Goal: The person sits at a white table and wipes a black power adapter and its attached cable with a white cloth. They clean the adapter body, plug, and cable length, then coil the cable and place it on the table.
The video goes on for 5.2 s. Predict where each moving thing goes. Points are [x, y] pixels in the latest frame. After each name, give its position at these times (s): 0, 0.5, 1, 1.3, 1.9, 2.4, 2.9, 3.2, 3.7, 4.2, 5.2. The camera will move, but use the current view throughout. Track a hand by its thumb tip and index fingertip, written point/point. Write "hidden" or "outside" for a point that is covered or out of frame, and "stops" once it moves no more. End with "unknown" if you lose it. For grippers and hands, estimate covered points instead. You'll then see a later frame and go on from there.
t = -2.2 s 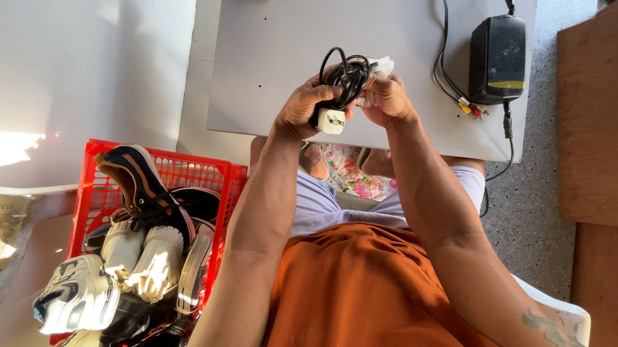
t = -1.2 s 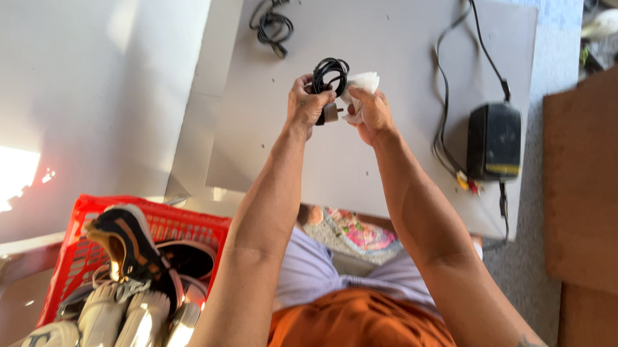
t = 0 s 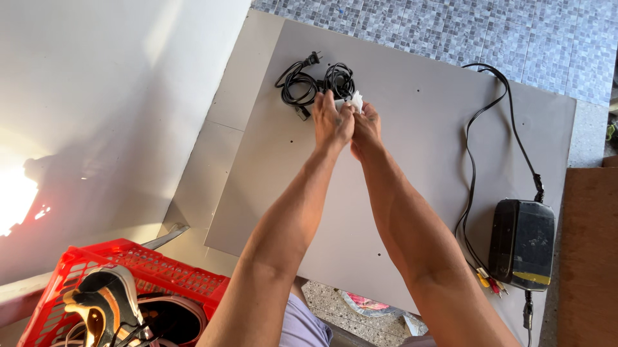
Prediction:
coiled black cable with white charger plug: [339, 84] [323, 23] stops
white cloth: [356, 101] [366, 110] [368, 118] [377, 109] [370, 117] [341, 112] [369, 102] [357, 107] [381, 106] [379, 107] [377, 101]
black cable with red, yellow and white plugs: [471, 193] [471, 193] [471, 193] [471, 193] [371, 78] [366, 75] [374, 74] [387, 77] [384, 80] [376, 68] [409, 81]
left hand: [347, 102]/[327, 91] [349, 106]/[332, 97] [361, 110]/[344, 104] [362, 116]/[365, 104] [351, 133]/[341, 123] [351, 135]/[351, 138] [335, 129]/[342, 133] [353, 144]/[364, 141] [351, 131]/[358, 132] [345, 106]/[352, 104] [356, 131]/[367, 129]
right hand: [348, 101]/[351, 100] [362, 113]/[361, 106] [375, 120]/[368, 116] [375, 106]/[377, 112] [368, 125]/[379, 124] [337, 112]/[338, 120] [376, 104]/[373, 99] [362, 110]/[360, 105] [380, 108]/[373, 104] [373, 127]/[374, 118] [377, 97]/[374, 91]

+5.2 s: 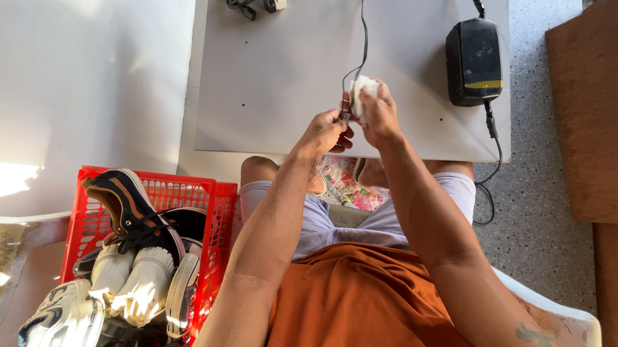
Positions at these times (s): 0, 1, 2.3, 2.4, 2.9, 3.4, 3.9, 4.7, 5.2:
white cloth: [363, 93] [372, 100] [349, 122] [344, 127] [363, 103] [354, 114] [355, 115] [358, 85] [355, 96]
black cable with red, yellow and white plugs: [364, 60] [345, 56] [340, 57] [329, 55] [336, 61] [337, 61] [344, 63] [367, 62] [350, 66]
left hand: [344, 124]/[355, 122] [333, 98]/[342, 105] [345, 86]/[351, 88] [338, 80]/[345, 82] [334, 88]/[344, 81] [343, 82]/[346, 84] [352, 90]/[353, 93] [355, 126]/[358, 123] [351, 118]/[350, 120]
right hand: [363, 89]/[361, 85] [384, 99]/[375, 88] [338, 124]/[335, 126] [335, 127]/[333, 135] [370, 102]/[357, 97] [350, 107]/[341, 116] [338, 120]/[337, 130] [361, 76]/[355, 79] [363, 86]/[356, 94]

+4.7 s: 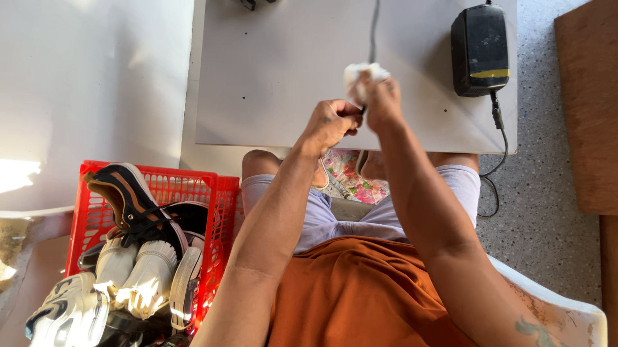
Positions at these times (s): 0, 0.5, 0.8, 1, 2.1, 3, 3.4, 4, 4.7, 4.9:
white cloth: [362, 77] [359, 88] [362, 91] [358, 97] [353, 90] [345, 89] [355, 86] [359, 85] [359, 92] [354, 98]
black cable with red, yellow and white plugs: [372, 53] [354, 57] [343, 60] [346, 58] [359, 58] [356, 61] [366, 55] [370, 53] [352, 64] [328, 68]
left hand: [359, 120]/[362, 116] [355, 111]/[354, 113] [357, 113]/[352, 117] [353, 113]/[351, 114] [351, 110]/[361, 118] [349, 109]/[355, 116] [355, 112]/[361, 121] [355, 122]/[363, 127] [347, 113]/[357, 116] [343, 97]/[347, 102]
right hand: [365, 68]/[359, 71] [368, 78]/[360, 86] [364, 85]/[356, 91] [361, 97]/[355, 107] [364, 76]/[353, 85] [354, 81]/[349, 90] [363, 77]/[361, 83] [368, 71]/[362, 80] [371, 82]/[361, 85] [358, 102]/[348, 104]

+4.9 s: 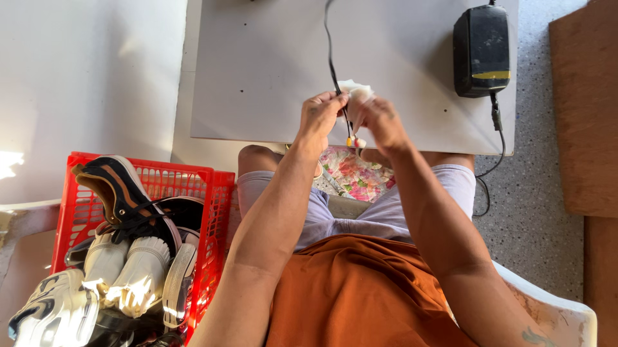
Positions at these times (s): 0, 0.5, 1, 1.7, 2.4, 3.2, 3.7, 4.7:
white cloth: [356, 95] [349, 97] [367, 104] [372, 104] [363, 106] [355, 107] [362, 119] [363, 109]
black cable with red, yellow and white plugs: [331, 64] [324, 54] [326, 58] [333, 43] [341, 47] [335, 45] [333, 49] [335, 54]
left hand: [346, 95]/[349, 100] [340, 79]/[344, 84] [340, 80]/[342, 83] [334, 79]/[337, 76] [348, 92]/[345, 87] [346, 92]/[342, 89] [345, 96]/[340, 92] [348, 101]/[343, 95]
right hand: [360, 100]/[350, 102] [348, 106]/[352, 85] [371, 96]/[361, 107] [380, 101]/[369, 96] [356, 103]/[353, 108] [348, 111]/[342, 112] [371, 107]/[362, 107] [361, 107]/[357, 108]

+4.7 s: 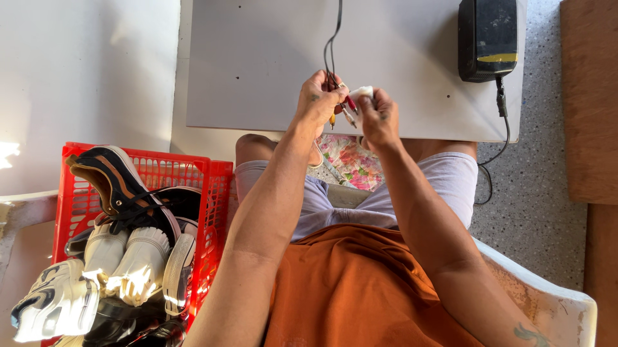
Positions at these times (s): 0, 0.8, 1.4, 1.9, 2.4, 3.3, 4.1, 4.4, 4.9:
white cloth: [361, 96] [353, 98] [354, 95] [355, 95] [364, 92] [366, 91] [357, 84] [369, 90] [375, 87]
left hand: [345, 88]/[340, 83] [342, 93]/[336, 89] [346, 94]/[346, 89] [348, 96]/[345, 90] [346, 84]/[344, 80] [346, 85]/[343, 80] [345, 83]/[342, 86] [344, 80]/[341, 81] [344, 75]/[337, 76]
right hand: [359, 95]/[355, 95] [356, 95]/[347, 91] [357, 95]/[350, 96] [355, 93]/[350, 94] [370, 83]/[362, 80] [370, 78]/[363, 81] [353, 87]/[355, 81] [375, 76]/[366, 73] [390, 76]/[375, 71]

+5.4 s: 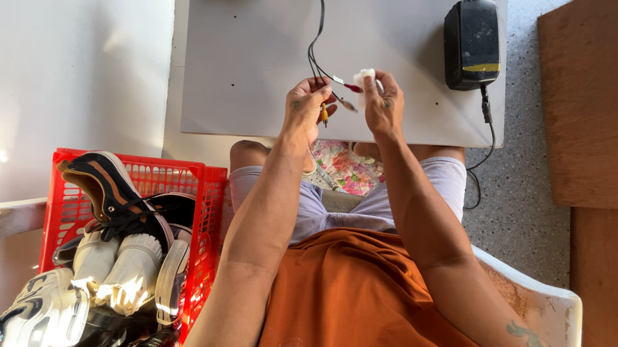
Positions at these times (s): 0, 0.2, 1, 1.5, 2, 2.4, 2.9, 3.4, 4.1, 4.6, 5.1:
white cloth: [365, 80] [346, 93] [353, 95] [362, 89] [340, 100] [346, 93] [335, 83] [341, 101] [351, 76] [339, 105] [338, 93]
black cable with red, yellow and white plugs: [313, 44] [306, 41] [319, 44] [325, 38] [322, 52] [332, 50] [330, 54] [320, 61] [332, 50] [323, 51] [324, 55]
left hand: [327, 87]/[328, 83] [325, 82]/[325, 79] [331, 86]/[332, 89] [314, 73]/[319, 77] [329, 84]/[329, 100] [328, 89]/[337, 107] [336, 107]/[343, 115] [330, 102]/[332, 103] [340, 113]/[339, 112] [330, 111]/[331, 105] [335, 112]/[333, 110]
right hand: [369, 74]/[364, 75] [343, 94]/[342, 88] [353, 89]/[350, 88] [377, 79]/[370, 73] [347, 87]/[340, 85] [349, 88]/[347, 78] [335, 81]/[338, 77] [343, 96]/[342, 87] [352, 63]/[355, 57] [338, 99]/[339, 91] [334, 92]/[339, 86]

